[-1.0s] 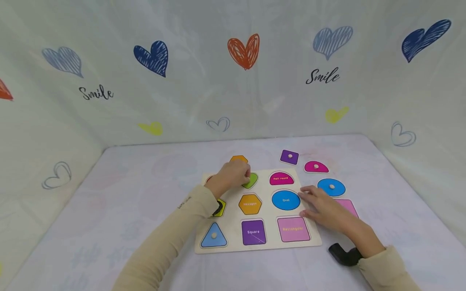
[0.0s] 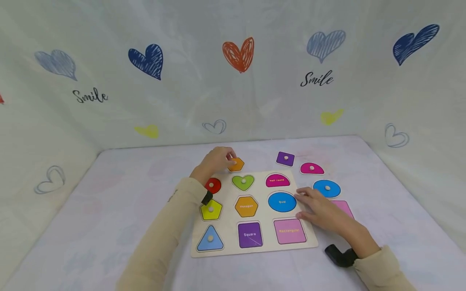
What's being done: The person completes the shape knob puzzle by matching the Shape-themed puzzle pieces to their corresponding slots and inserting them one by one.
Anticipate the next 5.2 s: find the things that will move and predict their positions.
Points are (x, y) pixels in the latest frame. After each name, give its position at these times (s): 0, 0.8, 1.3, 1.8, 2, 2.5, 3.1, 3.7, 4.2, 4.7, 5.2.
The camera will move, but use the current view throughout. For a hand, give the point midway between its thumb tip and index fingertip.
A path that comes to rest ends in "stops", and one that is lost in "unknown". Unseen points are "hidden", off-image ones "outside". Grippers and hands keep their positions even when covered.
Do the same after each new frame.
orange hexagon puzzle piece: (236, 164) (236, 164) (235, 163) (233, 158) (234, 159) (236, 166) (240, 180) (246, 193) (246, 199) (246, 202) (247, 203)
left hand: (233, 162) (233, 164) (231, 164) (230, 158) (230, 159) (233, 168) (237, 183) (243, 194) (243, 200) (243, 204) (244, 206)

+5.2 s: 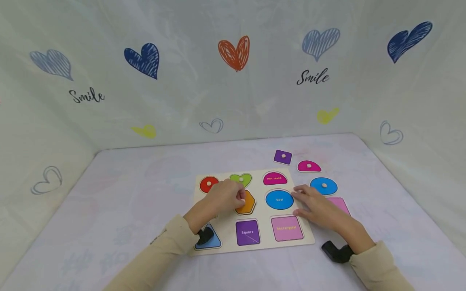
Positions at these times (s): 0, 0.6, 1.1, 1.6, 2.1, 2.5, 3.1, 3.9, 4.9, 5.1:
left hand: (241, 204) (242, 205) (243, 206) (244, 204) (223, 202) (203, 211) (199, 236) (198, 239) stops
right hand: (292, 205) (292, 205) (292, 205) (293, 205) (292, 205) (292, 205) (293, 205) (327, 201) (331, 210) (331, 209)

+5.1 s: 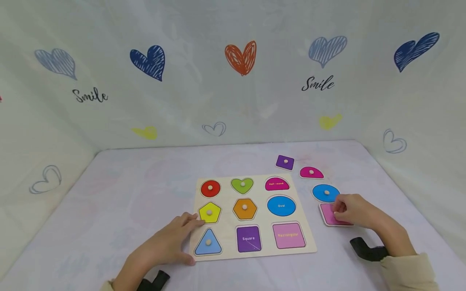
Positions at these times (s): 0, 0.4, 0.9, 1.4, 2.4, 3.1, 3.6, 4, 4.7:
pink rectangle puzzle piece: (336, 213) (330, 211) (314, 214) (298, 221) (291, 229) (290, 232) stops
right hand: (333, 217) (328, 215) (310, 219) (296, 226) (290, 233) (288, 236) (286, 238) stops

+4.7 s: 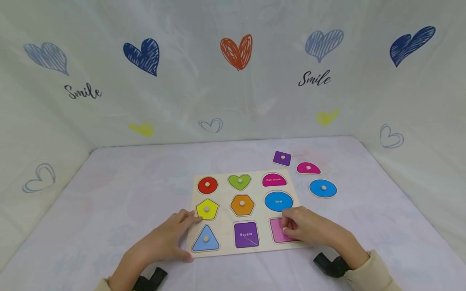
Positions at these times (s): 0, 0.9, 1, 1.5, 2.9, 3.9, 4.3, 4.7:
blue oval puzzle piece: (323, 188) (323, 188) (323, 188) (323, 188) (322, 188) (315, 185) (305, 184) (294, 187)
right hand: (281, 234) (308, 189) (310, 184) (316, 175) (323, 190) (314, 186) (304, 186) (294, 189)

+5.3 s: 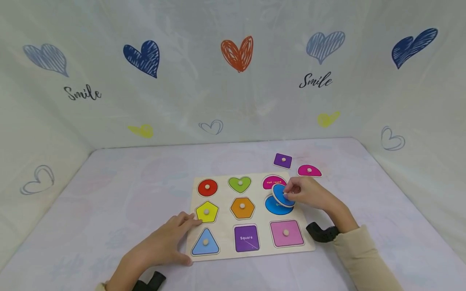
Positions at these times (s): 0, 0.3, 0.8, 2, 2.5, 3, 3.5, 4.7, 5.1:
blue oval puzzle piece: (284, 195) (282, 198) (281, 199) (278, 203) stops
magenta half-round puzzle piece: (309, 171) (309, 171) (309, 171) (309, 171) (309, 171) (309, 171) (309, 171) (305, 168) (298, 168)
right hand: (284, 197) (282, 200) (281, 201) (277, 206) (289, 181) (304, 164) (308, 167) (305, 169) (298, 168)

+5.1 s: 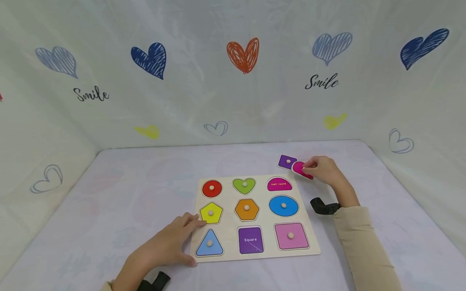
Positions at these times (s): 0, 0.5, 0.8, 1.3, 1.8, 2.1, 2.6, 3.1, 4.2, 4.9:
magenta half-round puzzle piece: (303, 170) (292, 172) (287, 173) (282, 178) (280, 179) (279, 180) (279, 181) stops
right hand: (303, 170) (292, 172) (288, 174) (283, 178) (281, 180) (280, 181) (279, 181) (279, 182) (277, 183) (280, 173)

